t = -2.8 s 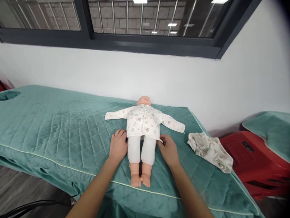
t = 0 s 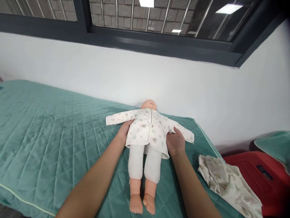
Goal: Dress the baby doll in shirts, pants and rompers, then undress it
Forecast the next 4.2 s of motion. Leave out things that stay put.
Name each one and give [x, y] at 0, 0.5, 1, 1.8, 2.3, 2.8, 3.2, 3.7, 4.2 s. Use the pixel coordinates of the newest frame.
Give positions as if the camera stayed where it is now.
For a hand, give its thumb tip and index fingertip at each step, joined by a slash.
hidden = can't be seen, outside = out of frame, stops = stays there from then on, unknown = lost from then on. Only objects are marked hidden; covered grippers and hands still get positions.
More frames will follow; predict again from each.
left hand: [138, 121]/[143, 120] [139, 121]/[144, 121] [109, 114]/[112, 112] [103, 115]/[99, 111] [140, 126]/[143, 124] [147, 149]/[148, 136] [141, 135]/[141, 135] [109, 126]/[109, 127] [115, 132]/[115, 127]
right hand: [174, 126]/[166, 124] [174, 128]/[169, 126] [176, 129]/[175, 127] [197, 133]/[205, 132] [156, 132]/[157, 122] [153, 137]/[155, 123] [151, 144]/[155, 129] [159, 151]/[159, 148] [167, 147]/[168, 148]

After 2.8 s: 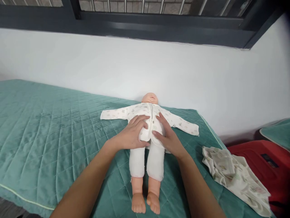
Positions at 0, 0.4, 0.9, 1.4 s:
left hand: [149, 144]/[148, 131] [141, 129]/[141, 130] [108, 122]/[108, 123] [114, 128]/[114, 123]
right hand: [154, 131]/[156, 116] [152, 139]/[156, 123] [161, 145]/[161, 143] [170, 141]/[170, 142]

